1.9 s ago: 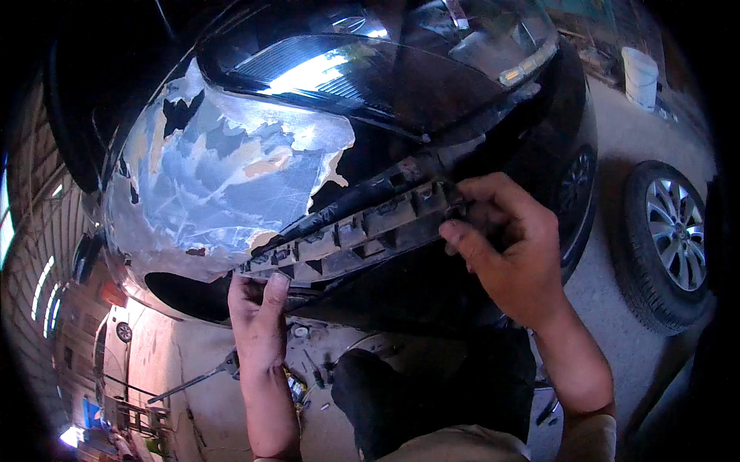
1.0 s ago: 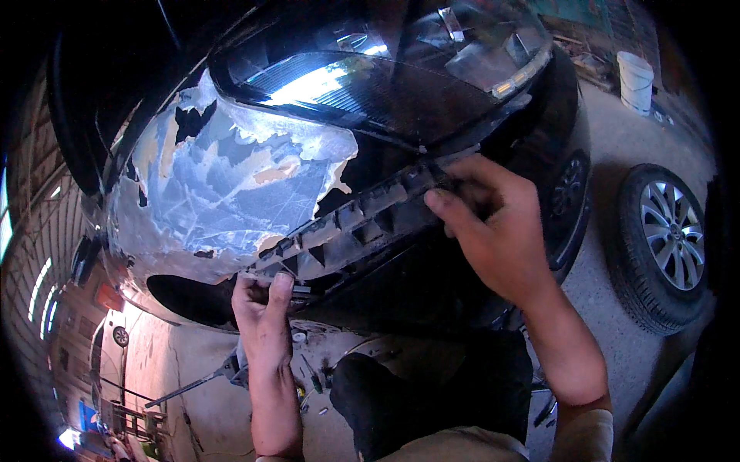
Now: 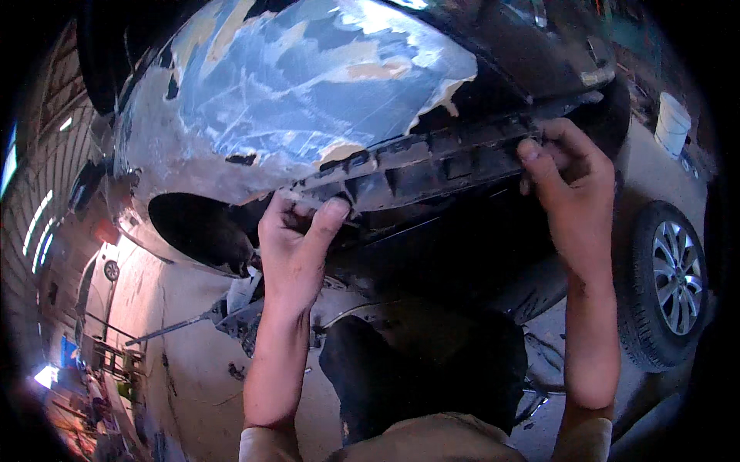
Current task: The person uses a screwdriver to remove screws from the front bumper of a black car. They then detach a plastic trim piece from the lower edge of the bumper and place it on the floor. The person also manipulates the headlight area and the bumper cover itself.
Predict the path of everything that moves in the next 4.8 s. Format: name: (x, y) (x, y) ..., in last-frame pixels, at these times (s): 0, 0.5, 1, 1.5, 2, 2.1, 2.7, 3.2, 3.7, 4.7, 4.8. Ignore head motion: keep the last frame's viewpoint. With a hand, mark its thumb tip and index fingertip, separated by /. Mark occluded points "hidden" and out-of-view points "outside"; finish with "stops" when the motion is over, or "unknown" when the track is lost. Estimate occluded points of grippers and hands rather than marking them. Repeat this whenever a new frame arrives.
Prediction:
black plastic bumper bracket: (416, 169) (416, 173) (420, 170) (419, 173) (424, 166) (425, 164) (426, 169) (406, 179) (421, 175) (414, 180) (412, 183)
left hand: (341, 201)/(324, 200) (354, 200)/(337, 191) (356, 200)/(338, 196) (358, 198)/(339, 164) (362, 197)/(342, 161) (362, 197)/(344, 160) (363, 198)/(347, 166) (321, 183)/(325, 190) (294, 193)/(309, 199) (282, 197)/(303, 204) (281, 200)/(302, 208)
right hand: (522, 146)/(524, 136) (530, 143)/(530, 134) (534, 140)/(535, 130) (538, 136)/(541, 127) (541, 130)/(548, 123) (543, 125)/(552, 119) (542, 135)/(550, 128) (534, 145)/(539, 131) (519, 147)/(521, 136) (509, 171)/(513, 168) (510, 176)/(514, 169)

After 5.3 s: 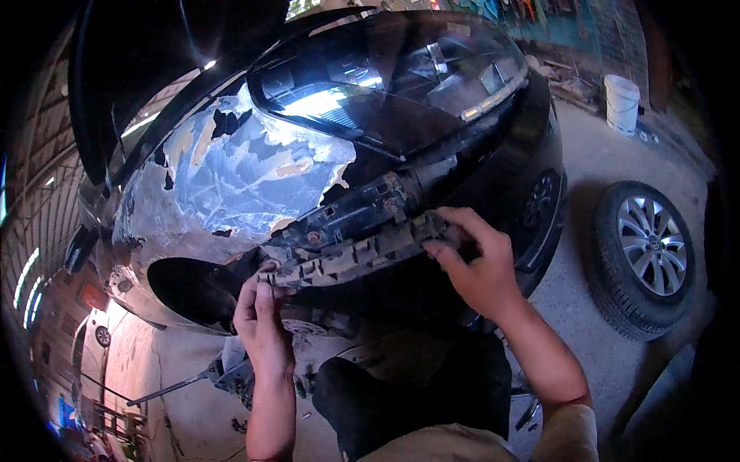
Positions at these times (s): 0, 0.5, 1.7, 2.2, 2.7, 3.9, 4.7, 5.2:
black plastic bumper bracket: (356, 254) (355, 320) (296, 382) (364, 411) (346, 382) (316, 432) (318, 398) (320, 401)
green-handled tin snips: (532, 355) (532, 355) (532, 355) (532, 355) (532, 355) (532, 355) (506, 362) (385, 390)
left hand: (262, 284)/(271, 272) (282, 346)/(268, 321) (276, 413)/(256, 400) (369, 430)/(367, 397) (339, 396)/(346, 372) (328, 417)/(328, 419) (331, 401)/(331, 394) (333, 400)/(330, 392)
right hand: (432, 246)/(434, 216) (445, 304)/(426, 283) (343, 381)/(334, 344) (378, 416)/(360, 387) (360, 380)/(354, 351) (559, 379)/(564, 366) (508, 376)/(515, 374) (385, 408)/(391, 401)

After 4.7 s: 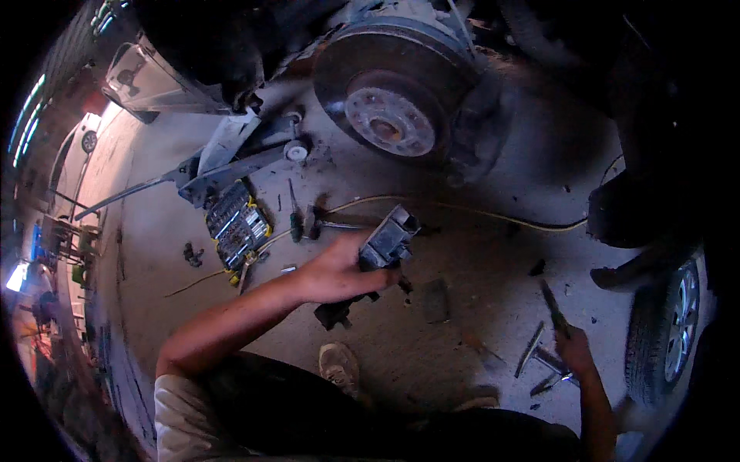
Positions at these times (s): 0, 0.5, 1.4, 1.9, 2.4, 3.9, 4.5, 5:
black plastic bumper bracket: (368, 266) (364, 270) (381, 291) (381, 292) (361, 277) (391, 256) (383, 256) (375, 245)
green-handled tin snips: (557, 318) (466, 287) (450, 299) (445, 287) (480, 313) (443, 317) (463, 262) (463, 314)
left hand: (393, 281)/(395, 265) (390, 278)/(388, 260) (396, 273)/(404, 284) (396, 250)/(394, 287) (358, 219)/(388, 280) (383, 239)/(401, 271) (380, 223)/(395, 263) (360, 205)/(421, 265)
right hand: (557, 336)/(559, 336) (469, 323)/(473, 312) (459, 331)/(474, 294) (461, 311)/(473, 282) (467, 314)/(472, 295) (448, 363)/(461, 313) (477, 305)/(479, 249) (455, 355)/(460, 318)

